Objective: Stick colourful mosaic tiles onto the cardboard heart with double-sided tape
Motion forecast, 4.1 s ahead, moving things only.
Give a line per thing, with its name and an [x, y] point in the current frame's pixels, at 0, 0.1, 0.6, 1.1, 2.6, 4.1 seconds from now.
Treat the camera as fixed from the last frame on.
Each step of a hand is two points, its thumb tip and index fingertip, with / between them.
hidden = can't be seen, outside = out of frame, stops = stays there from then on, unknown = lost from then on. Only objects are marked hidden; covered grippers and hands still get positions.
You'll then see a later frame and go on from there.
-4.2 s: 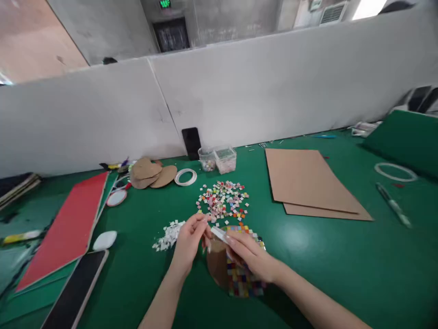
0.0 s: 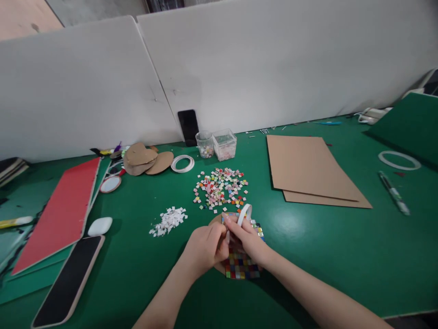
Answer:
white double-sided tape roll: [244, 218] [245, 218] [248, 214] [253, 219] [250, 219] [246, 217]
left hand: [225, 236]/[225, 241] [223, 234]/[224, 241] [221, 235]/[221, 239] [220, 227]/[222, 233] [222, 226]/[224, 234] [222, 224]/[218, 237]
right hand: [225, 217]/[229, 232] [224, 217]/[226, 234] [225, 214]/[227, 233] [224, 222]/[219, 225] [225, 224]/[224, 231] [224, 218]/[226, 234]

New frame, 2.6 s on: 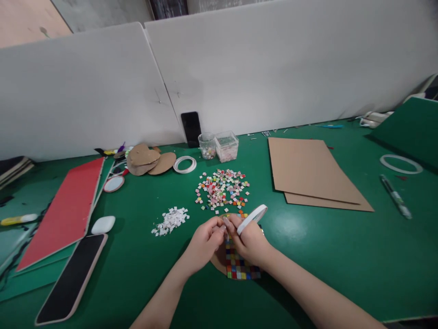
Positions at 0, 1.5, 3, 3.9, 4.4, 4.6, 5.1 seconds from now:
left hand: [224, 226]/[226, 234] [224, 224]/[220, 236] [211, 217]/[212, 225] [169, 214]/[175, 221] [175, 206]/[175, 218] [202, 210]/[203, 225] [220, 219]/[215, 231]
right hand: [227, 224]/[226, 231] [227, 218]/[228, 234] [232, 210]/[234, 231] [236, 207]/[239, 227] [236, 207]/[231, 225] [232, 210]/[226, 230] [227, 216]/[232, 236]

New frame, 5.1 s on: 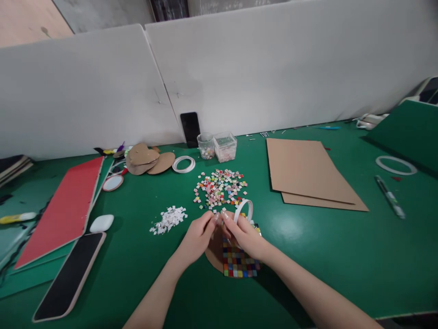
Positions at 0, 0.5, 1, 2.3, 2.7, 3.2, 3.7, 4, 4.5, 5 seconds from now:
white double-sided tape roll: [243, 214] [243, 213] [259, 205] [255, 204] stops
left hand: [217, 218]/[212, 230] [220, 220]/[215, 231] [217, 210]/[215, 220] [219, 209]/[218, 219] [212, 207]/[213, 217] stops
right hand: [224, 214]/[229, 235] [222, 218]/[230, 236] [238, 201]/[236, 215] stops

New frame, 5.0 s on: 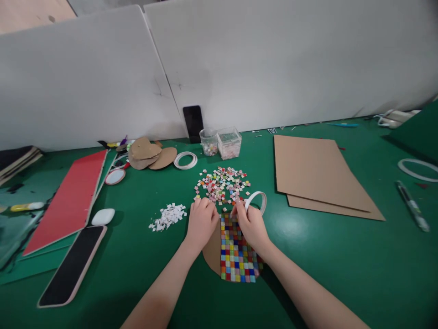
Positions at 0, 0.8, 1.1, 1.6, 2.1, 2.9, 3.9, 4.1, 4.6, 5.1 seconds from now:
white double-sided tape roll: [255, 205] [241, 215] [244, 212] [247, 210] [274, 201] [266, 203] [253, 210] [246, 214] [240, 214] [235, 219]
small mosaic tile: hidden [202, 201] [202, 200] [202, 201] [200, 200] [222, 204] [229, 206] [223, 205] hidden hidden
left hand: [212, 209]/[213, 216] [202, 203]/[201, 209] [201, 203]/[205, 202] [198, 203]/[205, 204] [201, 201]/[200, 212] [221, 207]/[219, 217] [229, 209]/[225, 222] [223, 208]/[223, 218] [216, 203]/[220, 211] [212, 204]/[217, 212]
right hand: [237, 201]/[235, 218] [222, 223]/[215, 223] [227, 215]/[221, 220] [228, 212]/[222, 217] [257, 193]/[247, 203] [247, 199]/[247, 221] [233, 211]/[229, 221] [228, 217]/[219, 215] [224, 223]/[215, 207] [216, 238]/[213, 220]

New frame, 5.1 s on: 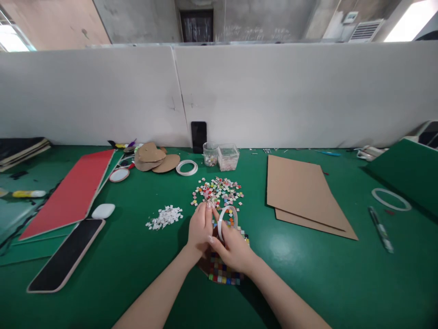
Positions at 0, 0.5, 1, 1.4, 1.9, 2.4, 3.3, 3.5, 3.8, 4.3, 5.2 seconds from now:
white double-sided tape roll: [228, 222] [228, 222] [234, 219] [236, 217] [238, 215] [240, 216] stops
left hand: [208, 207]/[213, 215] [208, 207]/[210, 217] [222, 218]/[221, 230] [222, 218]/[221, 230] [225, 219]/[224, 231] [228, 219]/[226, 230] [227, 223]/[228, 232] [226, 221]/[228, 233] [223, 218]/[228, 228] [226, 221]/[228, 232] [223, 219]/[226, 229]
right hand: [210, 237]/[208, 222] [208, 239]/[208, 218] [229, 208]/[230, 232] [229, 211]/[229, 227] [231, 213]/[230, 227] [233, 214]/[227, 227] [232, 217]/[226, 229] [232, 219]/[226, 232] [232, 219]/[227, 233] [230, 220]/[224, 233] [227, 222]/[223, 236]

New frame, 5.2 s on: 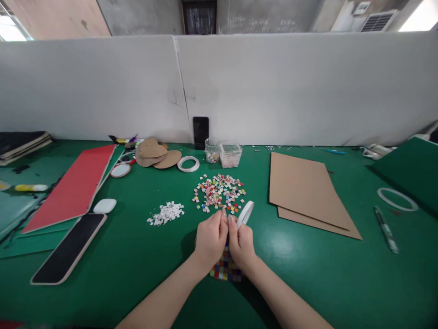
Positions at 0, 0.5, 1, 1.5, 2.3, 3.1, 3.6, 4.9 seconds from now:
right hand: [229, 220]/[224, 233] [233, 216]/[227, 232] [232, 216]/[224, 227] [229, 218]/[226, 233] [233, 214]/[226, 227] [230, 215]/[225, 228] [231, 213]/[227, 226] [233, 211]/[226, 219]

